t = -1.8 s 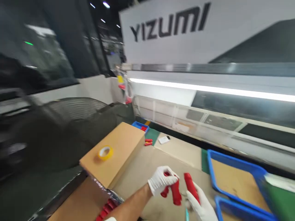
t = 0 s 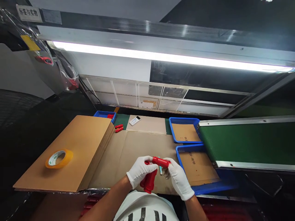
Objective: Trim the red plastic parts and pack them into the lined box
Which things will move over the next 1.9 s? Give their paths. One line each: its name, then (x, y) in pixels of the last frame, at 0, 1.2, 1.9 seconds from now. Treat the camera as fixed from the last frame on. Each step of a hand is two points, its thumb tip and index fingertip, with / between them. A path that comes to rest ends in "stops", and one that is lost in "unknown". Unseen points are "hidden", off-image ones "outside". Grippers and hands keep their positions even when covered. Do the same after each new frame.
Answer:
red plastic tube part: (161, 162) (164, 158) (163, 156)
red plastic tube part: (144, 179) (148, 166) (148, 162)
red plastic tube part: (150, 180) (149, 179) (150, 174)
left hand: (156, 168)/(157, 164) (154, 171)/(158, 165) (154, 166)/(157, 157)
right hand: (166, 160)/(162, 161) (169, 163)/(168, 155) (168, 159)/(167, 151)

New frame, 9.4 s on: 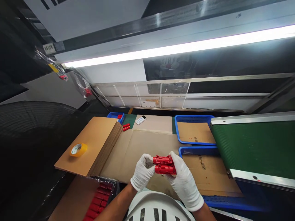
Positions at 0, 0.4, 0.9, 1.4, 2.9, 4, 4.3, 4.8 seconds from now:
red plastic tube part: (163, 160) (162, 160) (167, 168) (166, 169) (166, 170) (161, 172) (161, 169) (162, 167)
red plastic tube part: (165, 169) (165, 169) (163, 172) (161, 175) (159, 180) (152, 181) (152, 181) (154, 179)
left hand: (160, 168)/(151, 162) (158, 167)/(151, 161) (160, 167)/(159, 162) (162, 167)/(161, 169) (161, 163)/(159, 168) (158, 160)/(159, 166) (158, 159)/(160, 162) (161, 157)/(162, 159)
right hand: (167, 168)/(172, 153) (164, 168)/(168, 153) (167, 170)/(163, 163) (163, 180)/(160, 169) (171, 171)/(170, 172) (162, 171)/(159, 173) (161, 170)/(158, 169) (162, 168)/(159, 167)

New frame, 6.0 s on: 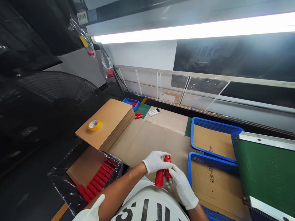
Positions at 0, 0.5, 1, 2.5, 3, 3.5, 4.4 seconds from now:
red plastic tube part: (168, 166) (165, 167) (160, 158) hidden (138, 119) stops
red plastic tube part: (159, 177) (155, 171) (149, 168) (132, 160) (134, 156) (140, 143) (155, 150)
left hand: (172, 165)/(172, 160) (167, 155)/(166, 162) (154, 151)/(156, 156) (132, 149)/(135, 151) (133, 147)/(136, 148) (137, 136)/(138, 140) (149, 148)/(149, 146)
right hand: (168, 167)/(165, 168) (166, 166)/(162, 169) (163, 153)/(160, 157) unknown

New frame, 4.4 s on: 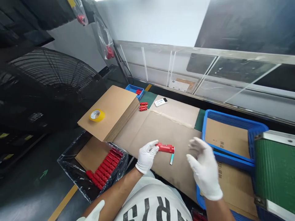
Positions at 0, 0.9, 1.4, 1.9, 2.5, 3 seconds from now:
red plastic tube part: (165, 148) (186, 162) (191, 170) (189, 169) (188, 166) (175, 162)
left hand: (159, 146)/(158, 142) (172, 163)/(175, 155) (177, 169)/(181, 165) (176, 168)/(180, 163) (177, 166)/(179, 160) (177, 160)/(173, 152)
right hand: (187, 153)/(193, 140) (196, 158)/(191, 150) (194, 175)/(192, 163) (192, 172)/(190, 162) (192, 171)/(189, 162) (174, 168)/(171, 173)

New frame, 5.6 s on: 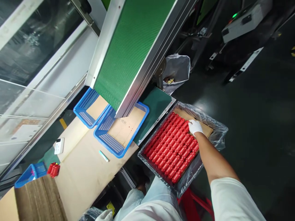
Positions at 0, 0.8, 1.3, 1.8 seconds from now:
right hand: (188, 123)/(188, 122) (195, 128)/(195, 126) (166, 155)/(163, 152) (164, 151)/(164, 151)

